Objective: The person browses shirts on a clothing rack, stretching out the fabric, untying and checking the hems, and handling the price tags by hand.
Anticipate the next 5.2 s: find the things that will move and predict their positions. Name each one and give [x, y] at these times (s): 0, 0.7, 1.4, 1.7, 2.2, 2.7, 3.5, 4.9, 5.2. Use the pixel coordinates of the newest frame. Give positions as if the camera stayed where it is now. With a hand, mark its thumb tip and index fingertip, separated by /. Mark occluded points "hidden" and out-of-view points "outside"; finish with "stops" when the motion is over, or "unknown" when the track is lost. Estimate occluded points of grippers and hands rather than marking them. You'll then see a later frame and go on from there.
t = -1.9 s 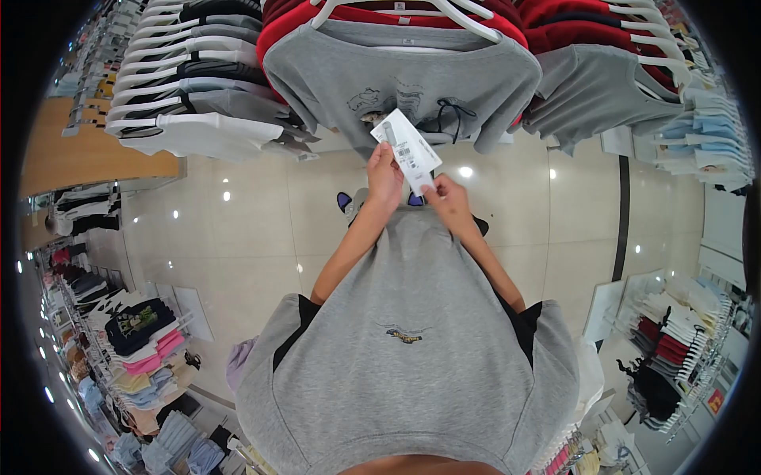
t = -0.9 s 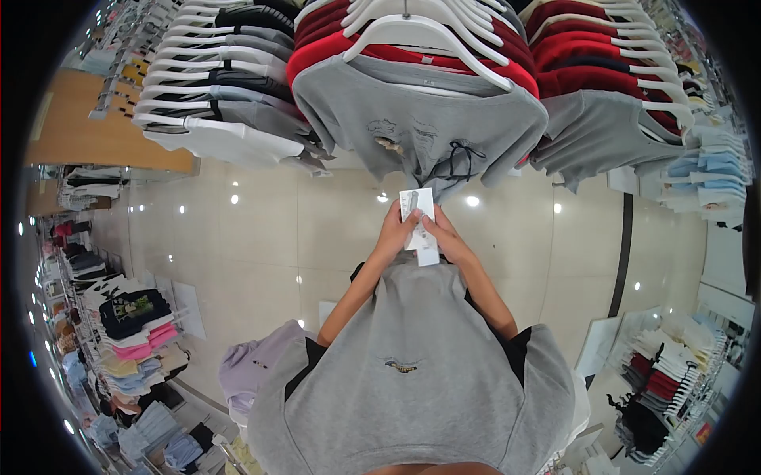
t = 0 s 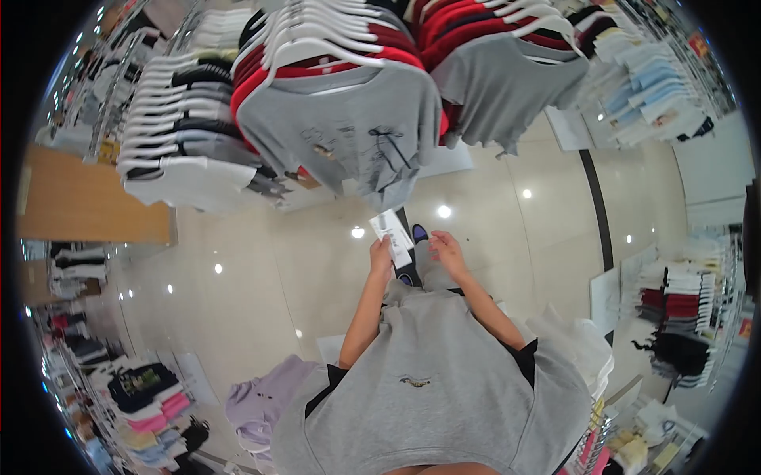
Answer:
gray printed long-sleeve shirt: [342, 133] [476, 156] stops
plain gray short-sleeve T-shirt: [505, 85] [508, 86] [484, 139] [503, 123] [551, 120] [551, 111] [560, 126] [554, 126] [550, 125]
left hand: [390, 235]/[395, 236] [484, 102]/[469, 93] [471, 203]/[472, 206] [496, 201]/[496, 204] [533, 194]/[535, 203] [549, 196]/[541, 190] [546, 196]/[536, 191] [564, 209]/[560, 218] [547, 212]/[548, 223]
right hand: [434, 238]/[432, 232] [538, 94]/[539, 90] [517, 179]/[519, 177] [541, 185]/[544, 179] [582, 170]/[564, 166] [561, 171]/[555, 174] [564, 198]/[551, 186] [542, 212]/[535, 201] [537, 194]/[534, 189]

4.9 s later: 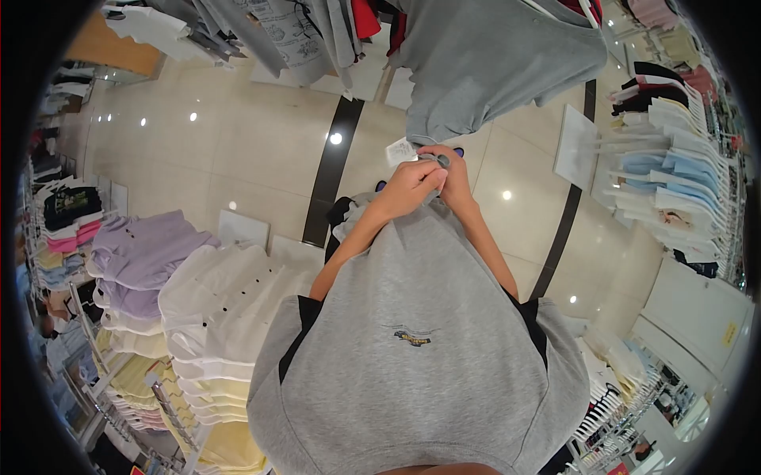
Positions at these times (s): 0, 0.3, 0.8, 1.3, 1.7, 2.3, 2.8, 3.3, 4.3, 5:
plain gray short-sleeve T-shirt: [487, 62] [488, 63] [482, 62] [488, 58] [489, 64] [489, 60] [483, 62] [484, 57] [485, 55] [482, 31]
left hand: [444, 175]/[437, 186] [409, 161]/[408, 179] [398, 153]/[405, 164] [413, 152]/[411, 146] [402, 147]/[403, 155] [404, 147]/[407, 148] [379, 133]/[388, 144] [406, 149]/[410, 152] [397, 160]/[401, 147] [400, 151]/[393, 152]
right hand: [428, 171]/[424, 151] [443, 151]/[443, 144] [420, 166]/[416, 150] [431, 156]/[435, 144] [435, 149]/[442, 139] [430, 155]/[440, 139] [422, 153]/[425, 146] [407, 158]/[408, 145] [407, 174]/[414, 160] [446, 133]/[447, 130]

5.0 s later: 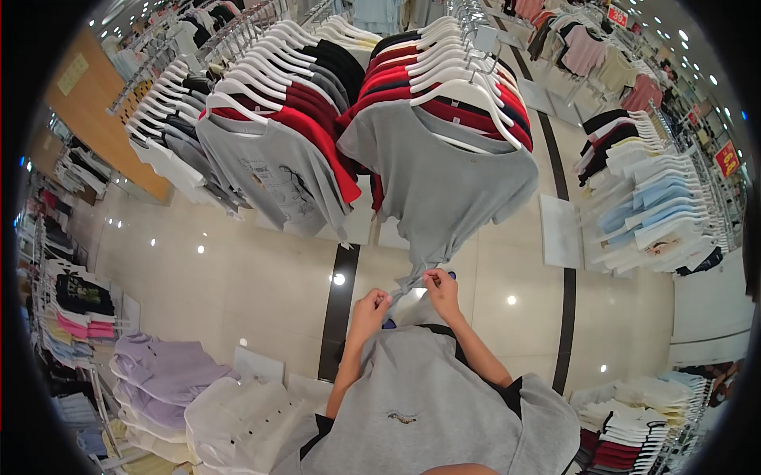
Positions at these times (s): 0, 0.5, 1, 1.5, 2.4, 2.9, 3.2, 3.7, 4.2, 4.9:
plain gray short-sleeve T-shirt: [438, 180] [436, 178] [439, 198] [441, 219] [430, 208] [441, 217] [437, 205] [452, 209] [454, 213] [442, 206]
left hand: [390, 299]/[386, 300] [394, 301]/[392, 297] [382, 230]/[372, 220] [400, 255]/[399, 246] [376, 304]/[379, 293] [395, 304]/[398, 293] [423, 308]/[425, 288] [363, 175]/[365, 172] [372, 179]/[373, 171] [403, 240]/[403, 235]
right hand: [425, 276]/[426, 273] [469, 211]/[478, 201] [436, 266]/[438, 250] [455, 290]/[456, 278] [531, 216]/[509, 202] [523, 246]/[533, 230] [467, 249]/[472, 229] [495, 248]/[487, 237] [495, 251]/[498, 237] [453, 269]/[458, 259]

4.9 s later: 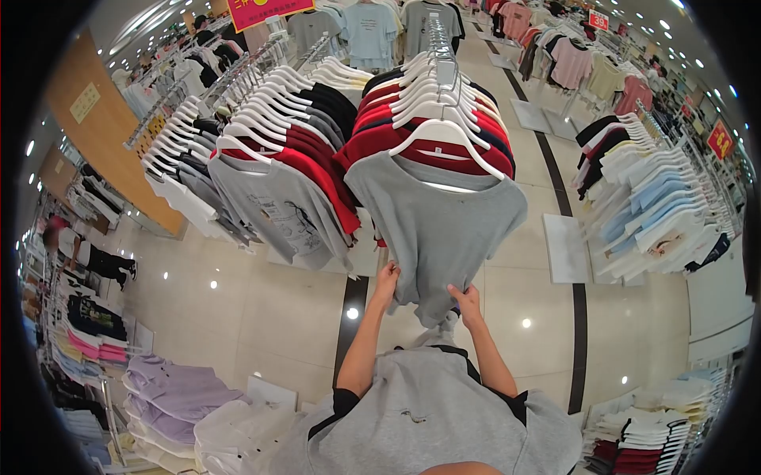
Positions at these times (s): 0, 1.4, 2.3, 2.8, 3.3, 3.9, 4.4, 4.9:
plain gray short-sleeve T-shirt: [435, 232] [423, 217] [427, 216] [440, 220] [450, 218] [431, 221] [425, 219] [428, 243]
left hand: [401, 265]/[401, 261] [360, 241]/[360, 247] [359, 247]/[363, 247] [393, 247]/[379, 236] [398, 250]/[391, 237] [404, 263]/[387, 239] [389, 232]/[385, 216] [309, 208]/[324, 199]
right hand: [449, 289]/[454, 280] [508, 242]/[508, 248] [525, 236]/[526, 239] [530, 235]/[528, 236] [544, 230]/[542, 228] [508, 191]/[510, 191] [507, 218]/[506, 204] [537, 214]/[536, 208]

